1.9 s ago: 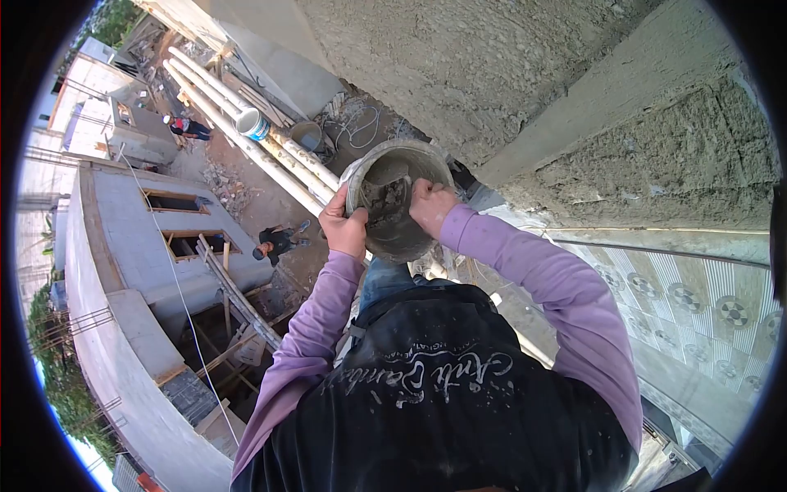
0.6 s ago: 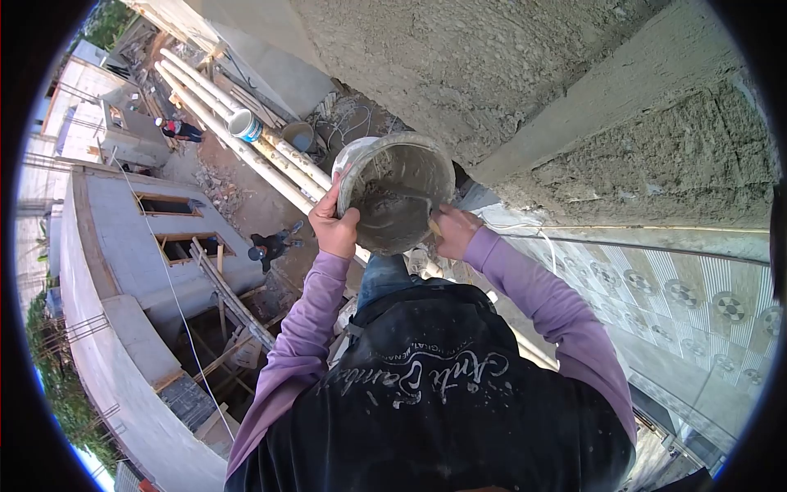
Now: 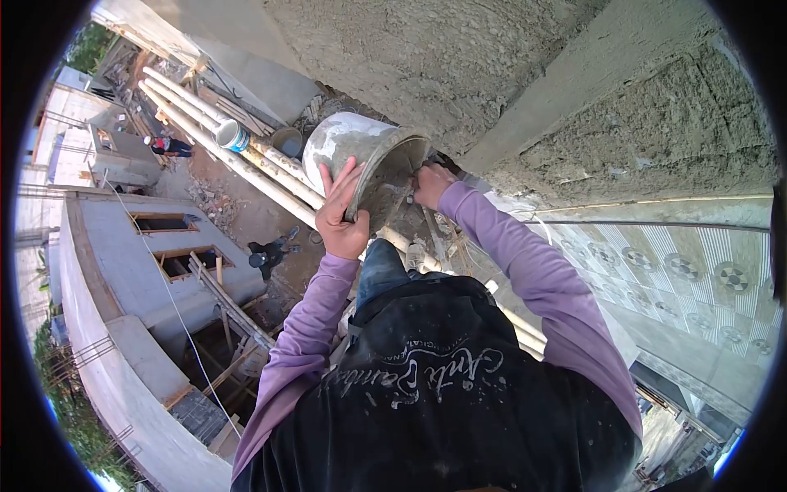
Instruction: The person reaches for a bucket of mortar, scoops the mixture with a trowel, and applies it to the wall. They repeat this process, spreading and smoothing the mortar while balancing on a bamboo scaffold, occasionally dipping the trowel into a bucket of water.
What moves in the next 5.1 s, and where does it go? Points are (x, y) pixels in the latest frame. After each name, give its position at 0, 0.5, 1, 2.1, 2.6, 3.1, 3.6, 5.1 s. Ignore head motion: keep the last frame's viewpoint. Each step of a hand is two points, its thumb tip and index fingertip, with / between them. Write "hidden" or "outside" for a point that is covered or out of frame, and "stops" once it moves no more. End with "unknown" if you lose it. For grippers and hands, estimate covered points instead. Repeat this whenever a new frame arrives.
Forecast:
mortar-stained grey bucket: (366, 167) (364, 179) (349, 196) (293, 186) (286, 144) (341, 152) (368, 161) (362, 178)
metal trowel with wooden handle: (403, 192) (363, 206) (356, 196) (479, 272) (427, 233) (415, 217) (407, 184) (402, 165)
left hand: (356, 211)/(364, 171) (342, 216)/(329, 173) (326, 227)/(310, 206) (268, 206)/(254, 198) (271, 156)/(264, 148) (331, 157)/(323, 149) (355, 166)/(350, 160) (355, 182)/(349, 179)
right hand: (417, 186)/(424, 183) (390, 223)/(390, 224) (389, 210)/(396, 196) (490, 277)/(494, 286) (431, 238)/(434, 250) (418, 221)/(421, 231) (408, 188)/(410, 194) (403, 172)/(406, 176)

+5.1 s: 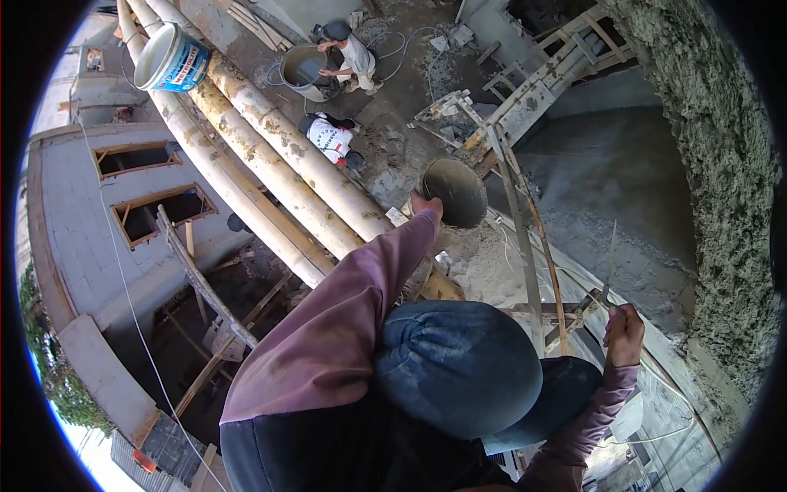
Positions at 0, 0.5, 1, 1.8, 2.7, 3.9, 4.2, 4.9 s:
mortar-stained grey bucket: (451, 193) (438, 142) (418, 71) (351, 111) stops
metal trowel with wooden handle: (610, 278) (607, 275) (609, 283) (609, 282) (573, 420) (578, 284) (554, 269) (553, 198)
left hand: (434, 200)/(419, 186) (423, 154)/(401, 148) (413, 73)/(387, 72) (477, 221)/(477, 205) (523, 217)/(528, 198) (298, 219)/(303, 213) (199, 181)/(202, 176) (154, 66)/(159, 75)
right hand: (614, 310)/(611, 317) (612, 307)/(610, 317) (614, 316)/(613, 326) (613, 317)/(611, 326) (557, 432)/(551, 437) (567, 322)/(571, 315) (555, 320)/(559, 316) (566, 242)/(575, 240)

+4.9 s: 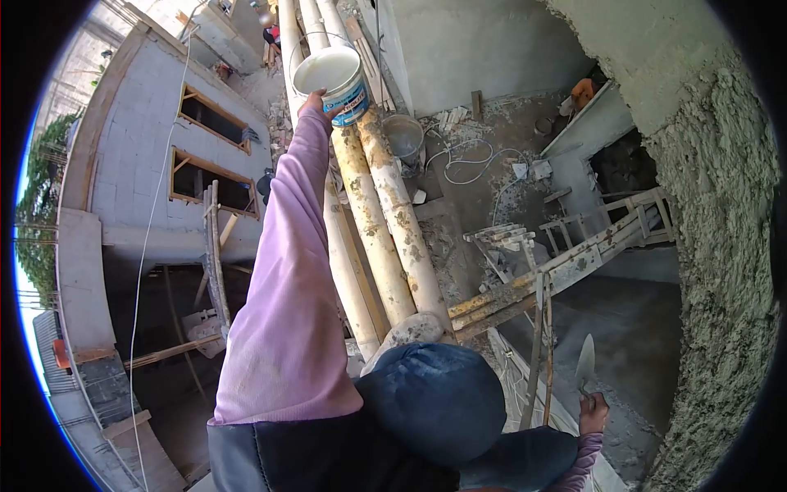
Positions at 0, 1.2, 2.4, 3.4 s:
metal trowel with wooden handle: (585, 368) (548, 284) (379, 133) hidden
white pail with blue label: (332, 86) (338, 144) stops
left hand: (324, 82)/(318, 91) (327, 169)/(326, 171) (332, 134)/(331, 138) (333, 133)/(332, 136)
right hand: (583, 401)/(589, 401) (565, 320)/(576, 312) (335, 159)/(337, 156) (330, 129)/(334, 127)

